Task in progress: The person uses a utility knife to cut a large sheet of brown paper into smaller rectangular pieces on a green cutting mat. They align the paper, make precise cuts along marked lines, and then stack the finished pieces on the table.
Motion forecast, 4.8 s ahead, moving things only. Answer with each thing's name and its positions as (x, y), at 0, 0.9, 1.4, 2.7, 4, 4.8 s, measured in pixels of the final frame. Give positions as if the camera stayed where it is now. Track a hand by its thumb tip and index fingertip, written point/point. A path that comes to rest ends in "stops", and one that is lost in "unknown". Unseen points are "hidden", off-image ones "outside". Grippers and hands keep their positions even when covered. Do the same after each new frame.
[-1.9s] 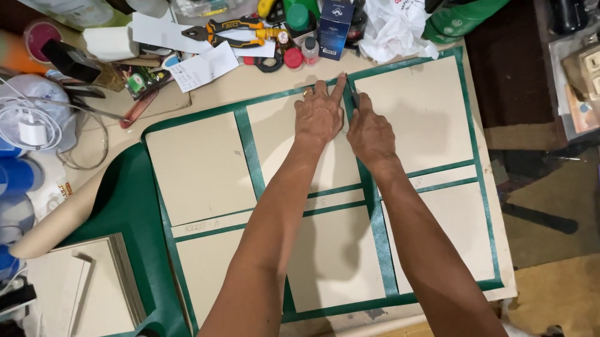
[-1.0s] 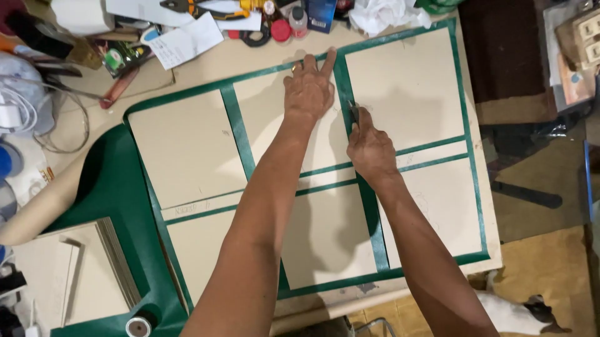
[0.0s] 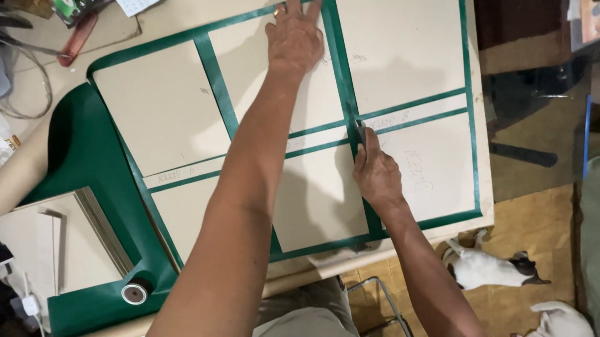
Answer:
utility knife: (361, 132) (362, 147) (369, 180) (384, 271) (194, 69) (189, 57)
left hand: (313, 30)/outside (332, 181)/(324, 125) (332, 182)/(324, 124) (330, 186)/(321, 126) (185, 63)/(183, 37) (186, 64)/(184, 32)
right hand: (361, 148)/(369, 129) (361, 161)/(366, 144) (370, 194)/(375, 175) (384, 288)/(390, 267) (193, 82)/(200, 67) (193, 74)/(197, 55)

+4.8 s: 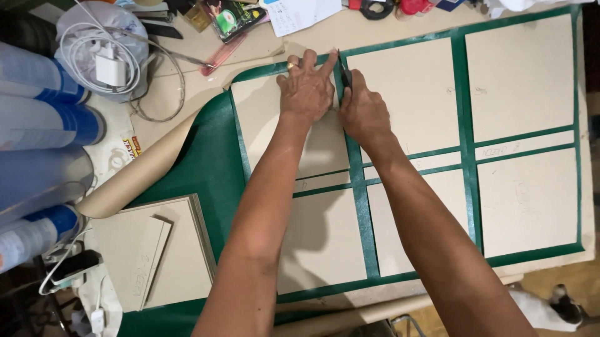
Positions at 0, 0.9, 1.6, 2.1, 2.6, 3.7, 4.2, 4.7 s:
utility knife: (345, 75) (346, 78) (349, 103) (359, 150) (368, 189) (376, 253) (381, 295) (456, 331)
left hand: (328, 82)/(333, 53) (327, 83)/(334, 53) (327, 83)/(334, 53) (327, 83)/(333, 54) (330, 81)/(325, 68) unknown
right hand: (347, 91)/(350, 74) (348, 91)/(349, 79) (351, 116)/(354, 103) (357, 162)/(363, 144) (368, 203)/(376, 184) (376, 267)/(378, 247) (380, 311)/(383, 289) (450, 335)/(453, 316)

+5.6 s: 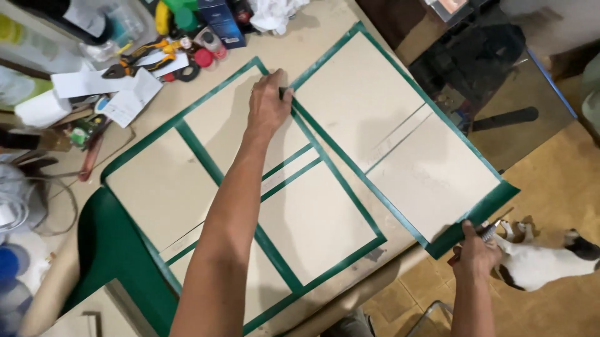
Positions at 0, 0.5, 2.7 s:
green-edged cardboard book cover: (398, 140) (402, 133) (389, 253)
green-edged cardboard book cover: (279, 178) (279, 178) (301, 210)
left hand: (289, 90)/(282, 77) (325, 89)/(322, 74) (340, 301)/(336, 281)
right hand: (466, 221)/(473, 230) (457, 210)/(461, 208) (399, 291)/(392, 285)

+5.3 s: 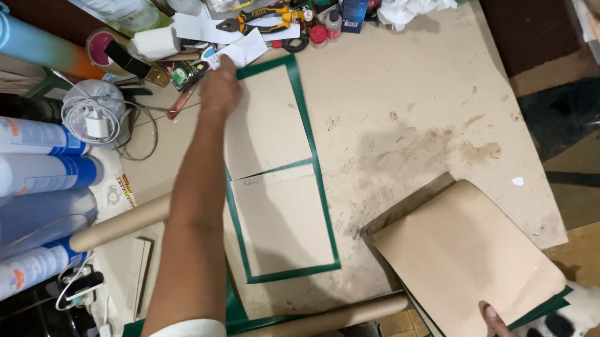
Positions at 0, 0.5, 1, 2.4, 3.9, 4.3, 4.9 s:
green-edged cardboard book cover: hidden hidden (409, 252) (396, 254) (556, 201) (549, 169) (538, 169)
green-edged cardboard book cover: (274, 174) (268, 185) (276, 228) hidden hidden hidden hidden
left hand: (234, 82)/(230, 68) (203, 138)/(201, 123) (322, 296)/(312, 258) (370, 254)/(366, 222) (341, 154)/(337, 145) (328, 146)/(325, 143) (402, 123)/(397, 119)

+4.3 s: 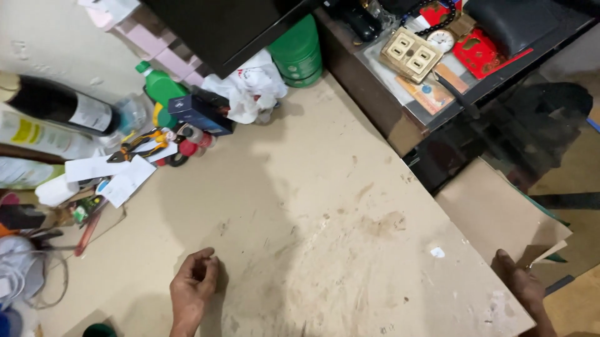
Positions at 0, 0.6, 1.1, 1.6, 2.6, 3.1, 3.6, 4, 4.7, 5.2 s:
utility knife: hidden hidden (583, 196) outside hidden hidden hidden (469, 263) outside (158, 283)
left hand: (212, 260)/(213, 254) (267, 225)/(267, 220) (280, 232)/(281, 223) (280, 231)/(284, 229) outside outside outside outside outside outside
right hand: (499, 251)/(506, 262) (507, 249)/(529, 253) (561, 186)/(565, 198) (507, 21)/outside unknown

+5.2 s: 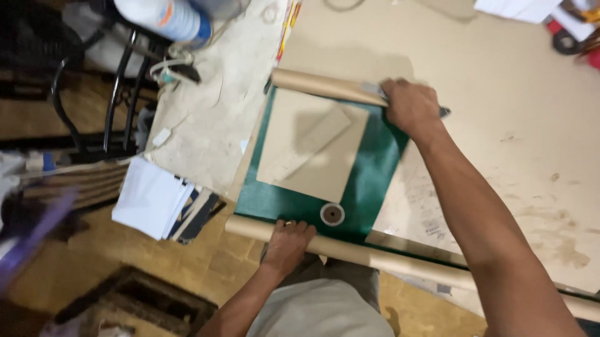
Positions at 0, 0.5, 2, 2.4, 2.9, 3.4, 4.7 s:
utility knife: (403, 100) (525, 96) (506, 155) (521, 213) stops
roll of green, brown-backed paper: (352, 173) (422, 169) (416, 185) (413, 173) stops
stack of cardboard sheets: (311, 145) (408, 125) (389, 148) (389, 146) (331, 117) (249, 109) (259, 114)
bundle of narrow cardboard strips: (311, 144) (406, 124) (389, 147) (389, 143) (328, 117) (249, 104) (208, 90)
small white-rimmed round roll: (332, 214) (407, 201) (396, 216) stops
left hand: (301, 244)/(309, 236) (366, 220)/(371, 222) (357, 220)/(362, 205) (363, 159)/(339, 135) (308, 131)/(281, 112) (233, 128)/(202, 109) (205, 122)/(190, 109)
right hand: (389, 103)/(387, 93) (519, 101)/(525, 89) (509, 152)/(520, 142) (491, 194)/(503, 190) (354, 153)/(362, 141) (271, 147)/(283, 126) (289, 130)/(297, 126)

